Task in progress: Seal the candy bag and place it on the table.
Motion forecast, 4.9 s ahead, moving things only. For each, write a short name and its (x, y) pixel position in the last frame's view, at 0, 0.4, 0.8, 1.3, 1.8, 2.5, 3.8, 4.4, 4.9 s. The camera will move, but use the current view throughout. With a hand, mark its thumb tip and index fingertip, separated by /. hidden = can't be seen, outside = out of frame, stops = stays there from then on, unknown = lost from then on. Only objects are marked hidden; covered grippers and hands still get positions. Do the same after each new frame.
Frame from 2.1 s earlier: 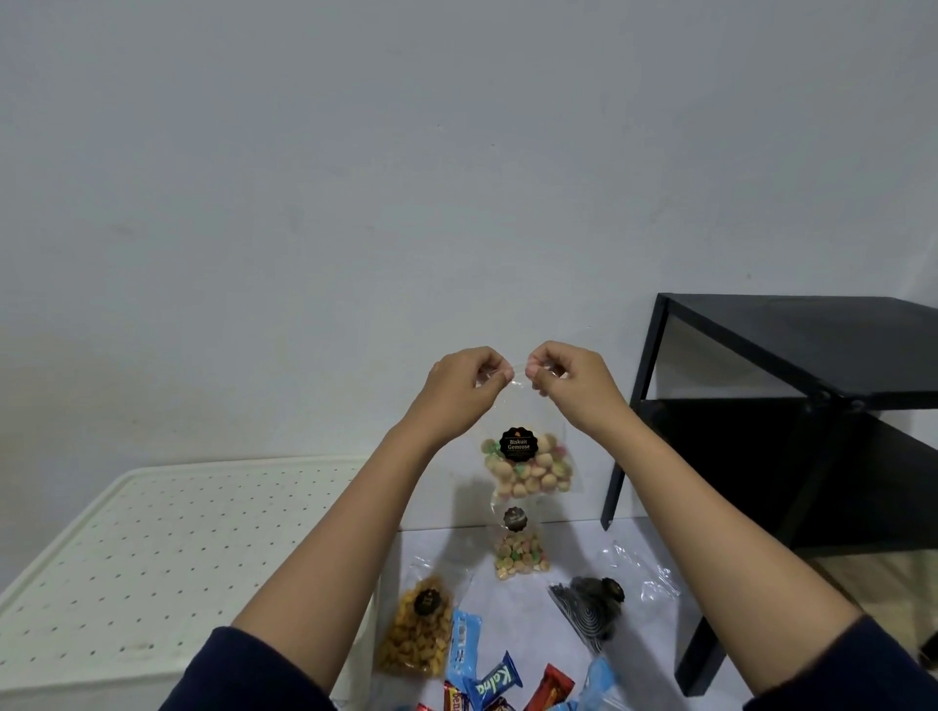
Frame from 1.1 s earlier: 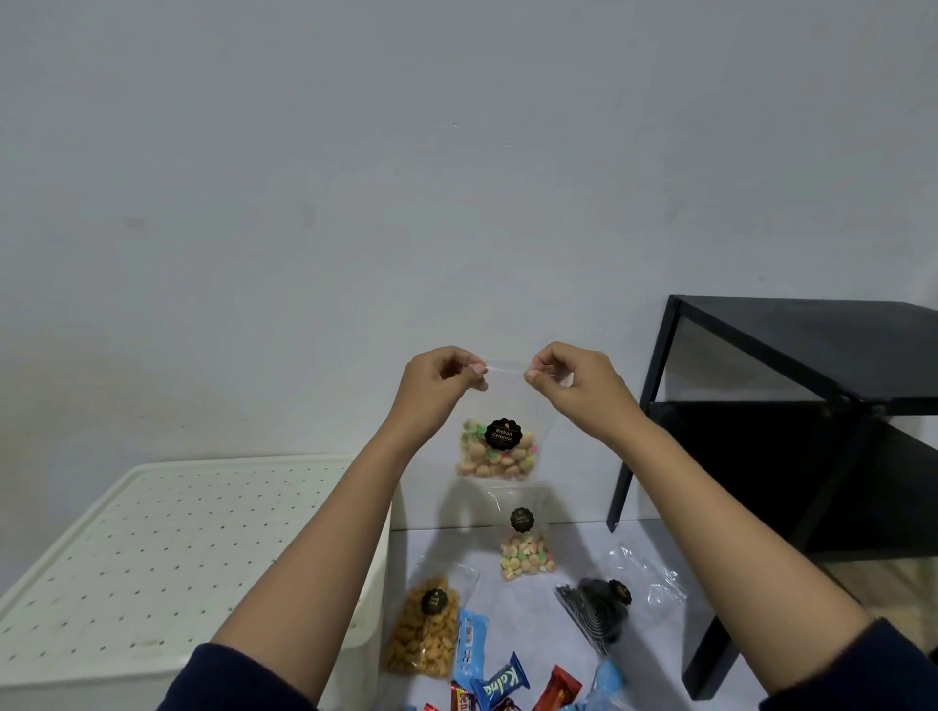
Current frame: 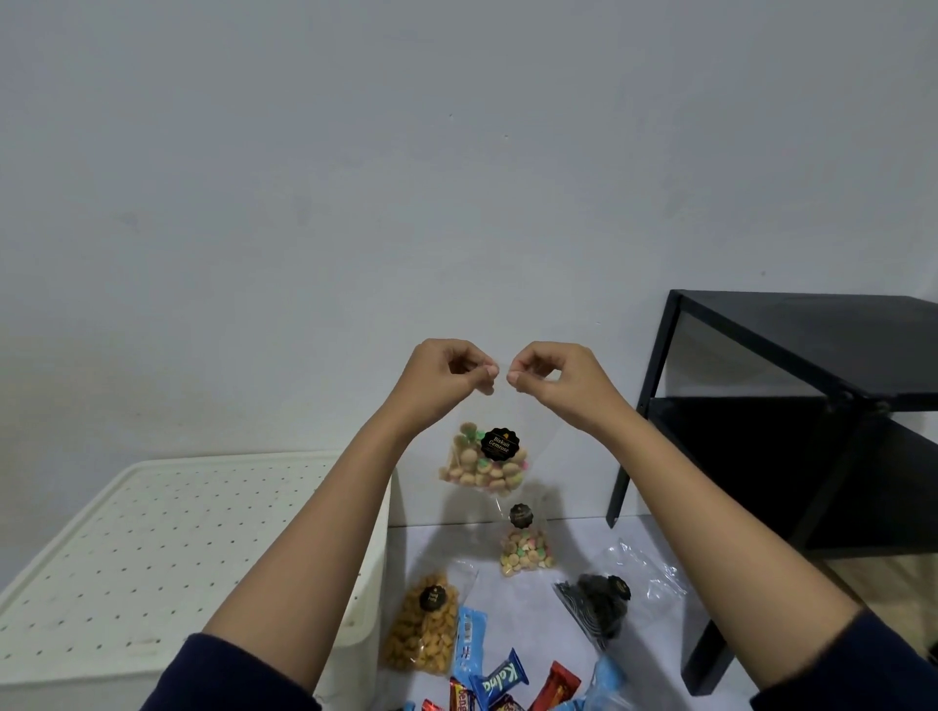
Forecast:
clear bag of pastel candies: (491, 441) (506, 441) (515, 451) (508, 444) (501, 443) (510, 447) (537, 450) (546, 437) (525, 475)
left hand: (495, 368)/(497, 373) (496, 374)/(500, 374) (504, 377)/(507, 383) (492, 369)/(492, 374) (500, 365)/(501, 374) (507, 373)/(513, 380) (508, 395)/(510, 396) (502, 380)/(503, 384) (513, 420)/(515, 423)
right hand: (509, 376)/(512, 382) (517, 377)/(517, 386) (523, 382)/(518, 389) (542, 377)/(541, 387) (532, 376)/(533, 381) (530, 373)/(530, 380) (543, 375)/(545, 379) (567, 363)/(571, 372) (551, 375)/(555, 410)

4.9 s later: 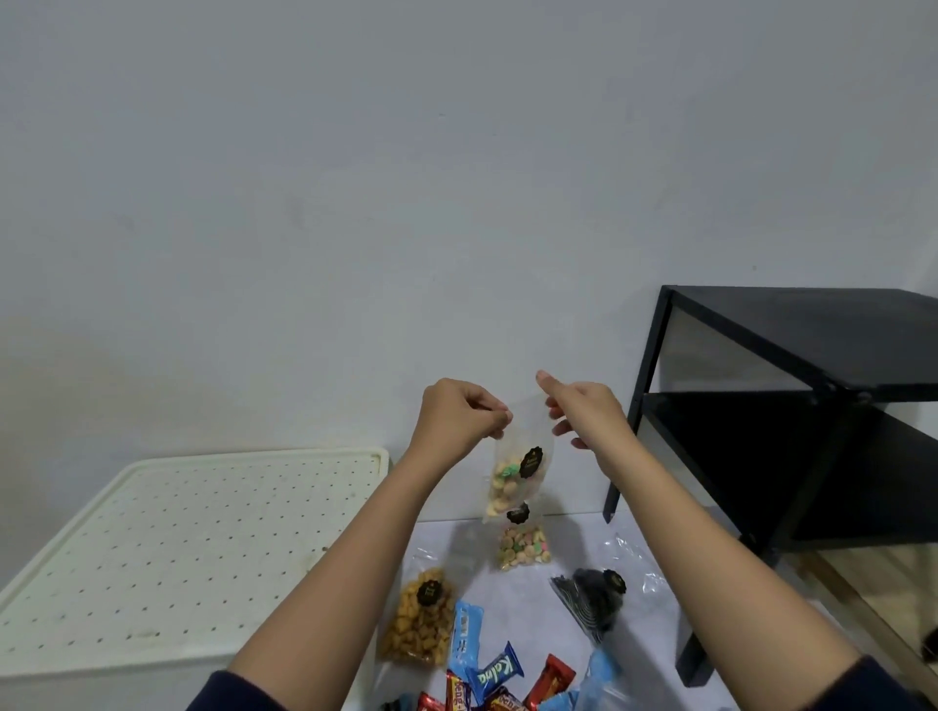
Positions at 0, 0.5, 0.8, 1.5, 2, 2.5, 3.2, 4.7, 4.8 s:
clear bag of pastel candies: (516, 469) (509, 519) (513, 523) (521, 513) (511, 504) (516, 500) (506, 505) (527, 549) (528, 563)
left hand: (504, 415)/(506, 418) (511, 464)/(514, 466) (541, 482)/(534, 480) (510, 451)/(513, 464) (511, 437)/(515, 441) (511, 450)/(512, 445) (504, 455)/(512, 450) (502, 498)/(493, 496) (467, 510)/(454, 503)
right hand: (541, 371)/(546, 405) (516, 429)/(532, 448) (527, 450)/(531, 453) (518, 483)/(522, 474) (521, 448)/(520, 456) (518, 456)/(519, 459) (535, 475)/(527, 440) (545, 514)/(552, 492) (544, 505)/(547, 479)

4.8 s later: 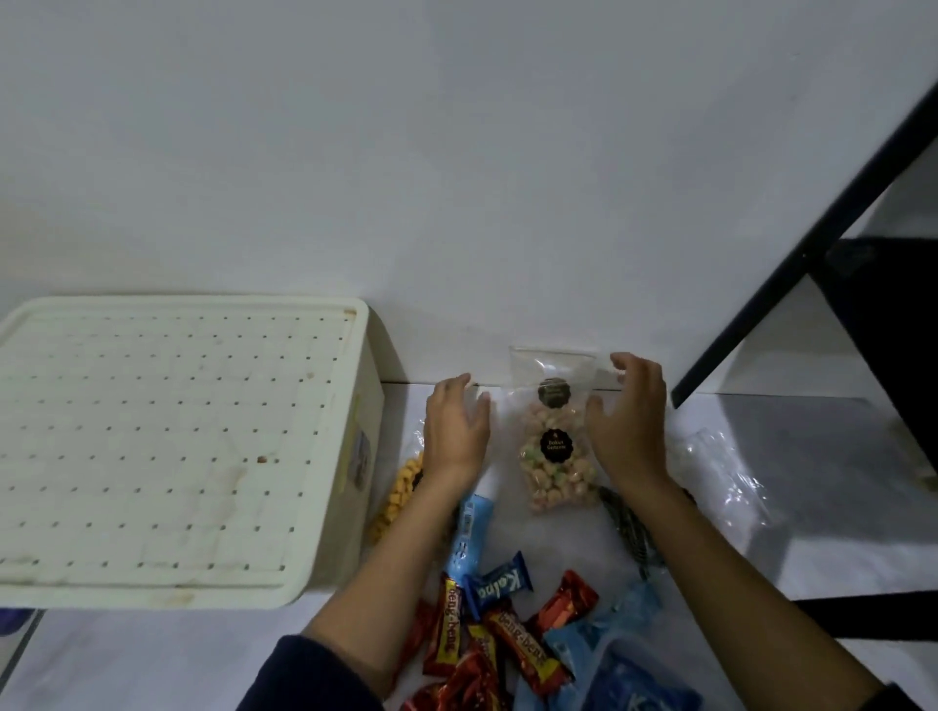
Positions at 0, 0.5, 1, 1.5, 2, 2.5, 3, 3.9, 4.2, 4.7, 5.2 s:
clear bag of orange snacks: (402, 488) (435, 501) (451, 437) (531, 319) (713, 209) (557, 246) (468, 303) (521, 409) (492, 468) (519, 542) (497, 531)
left hand: (482, 392)/(467, 375) (423, 438)/(422, 440) (418, 380)/(428, 366) (435, 132)/(450, 144) outside outside outside (486, 53)/(502, 89) (496, 91)/(520, 127) (530, 162)/(542, 189) (508, 172)/(516, 200)
right hand: (593, 398)/(604, 361) (469, 464)/(474, 465) (483, 409)/(475, 422) (651, 148)/(637, 145) outside outside (615, 13)/(616, 38) (572, 114)/(570, 156) (550, 142)/(553, 189) (580, 186)/(567, 240) (541, 174)/(546, 238)

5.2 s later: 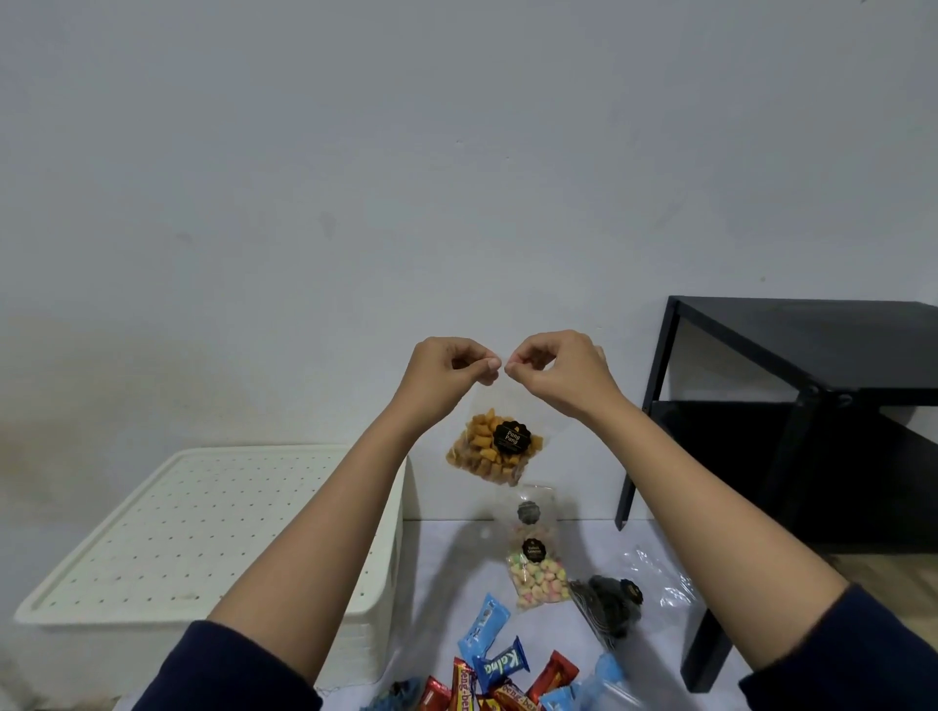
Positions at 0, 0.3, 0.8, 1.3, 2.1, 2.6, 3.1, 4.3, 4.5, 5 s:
clear bag of orange snacks: (501, 431) (501, 436) (509, 430) (493, 430) (479, 464) (514, 486) (495, 506) (481, 505) (477, 507) (457, 517)
left hand: (497, 360)/(499, 366) (495, 360)/(498, 367) (481, 358)/(493, 363) (478, 362)/(477, 371) (506, 398)/(506, 400) (514, 440)/(509, 464) (499, 461)/(500, 472) (481, 456)/(479, 464) (467, 472)/(437, 453) (469, 494)/(428, 484)
right hand: (505, 360)/(507, 373) (501, 354)/(508, 371) (521, 366)/(518, 366) (534, 372)/(536, 360) (520, 418)/(519, 419) (520, 460)/(525, 458) (503, 476)/(506, 473) (515, 476)/(500, 475) (501, 463)/(487, 467) (477, 477)/(470, 475)

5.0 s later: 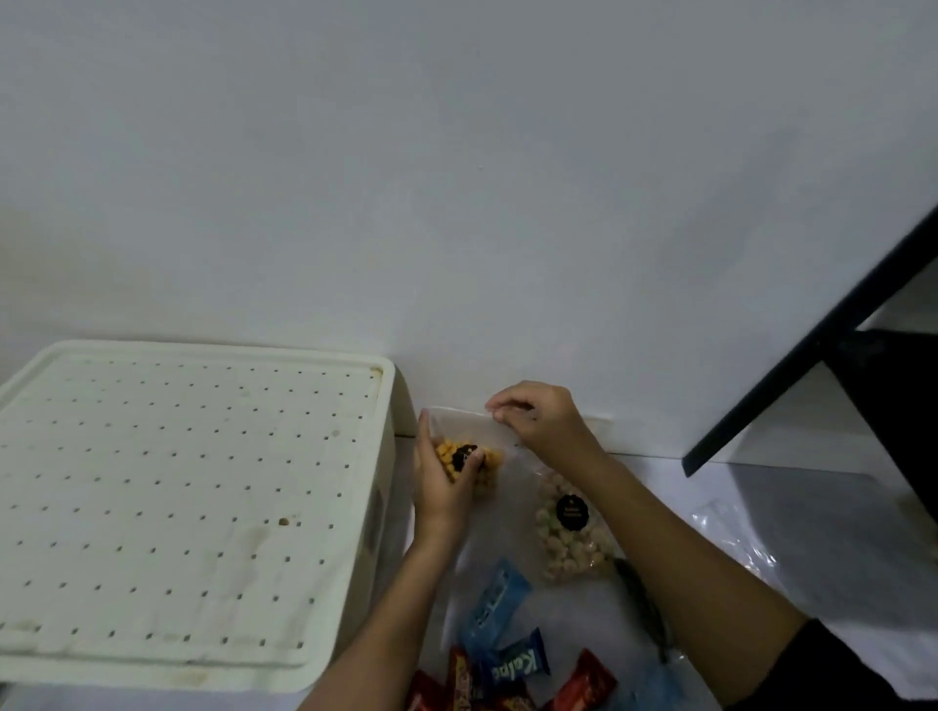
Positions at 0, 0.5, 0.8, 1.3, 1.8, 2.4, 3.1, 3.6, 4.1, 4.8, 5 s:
clear bag of dark striped cookies: (640, 601) (640, 601) (640, 601) (640, 601) (695, 584) (753, 516) (651, 534) (724, 547) (613, 560) (512, 544) (557, 542)
left hand: (487, 444)/(428, 408) (479, 433)/(432, 402) (528, 433)/(535, 401) (707, 518)/(695, 483) (696, 526)/(698, 497) (689, 393)/(704, 378) (529, 252)/(557, 232) (577, 240)/(603, 214) (517, 258)/(543, 240) (489, 240)/(516, 238) (524, 257)/(548, 254)
right hand: (501, 414)/(490, 410) (514, 401)/(495, 387) (628, 453)/(614, 430) (729, 583)/(802, 584) (754, 592)/(783, 573) (843, 464)/(861, 444) (805, 299)/(845, 327) (891, 294)/outside (743, 297)/(764, 321) (607, 321)/(628, 356) (644, 316)/(660, 344)

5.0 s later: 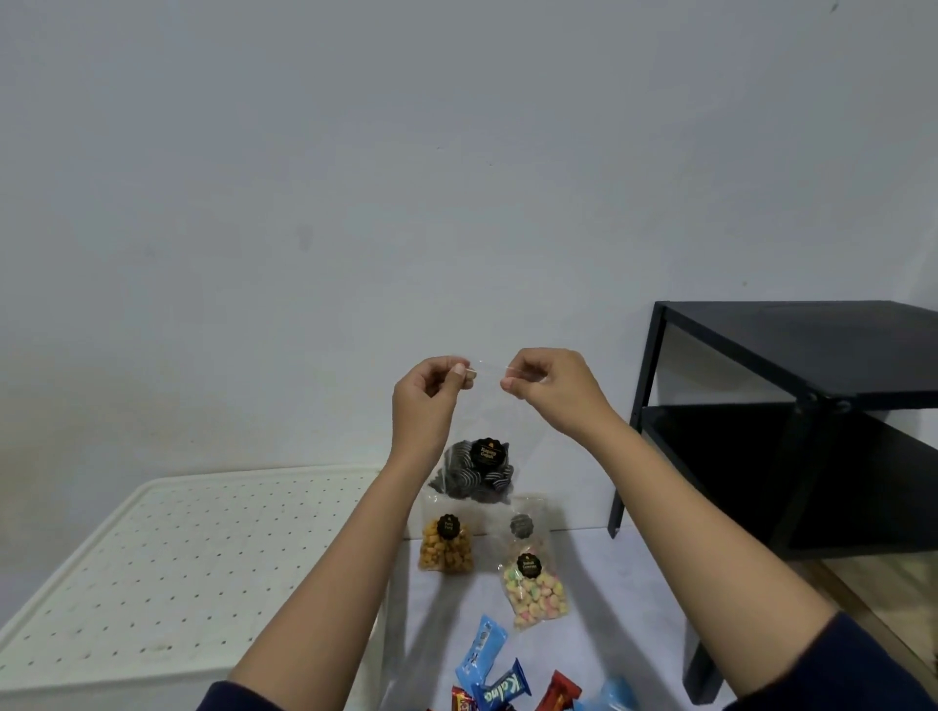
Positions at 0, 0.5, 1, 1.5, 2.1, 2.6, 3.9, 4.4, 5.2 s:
clear bag of dark striped cookies: (481, 447) (482, 462) (492, 462) (465, 459) (491, 460) (471, 447) (472, 466) (449, 482) (469, 486)
left hand: (460, 366)/(467, 364) (483, 383)/(486, 385) (469, 377)/(476, 383) (459, 368)/(468, 373) (471, 384)/(470, 388) (455, 380)/(452, 379) (460, 395)/(463, 398) (454, 406)/(460, 408) (473, 417)/(459, 424)
right hand: (502, 381)/(507, 388) (492, 382)/(495, 390) (499, 381)/(499, 388) (481, 380)/(483, 383) (515, 380)/(510, 382) (502, 377)/(504, 374) (477, 386)/(477, 395) (472, 406)/(470, 414) (488, 442)/(488, 438)

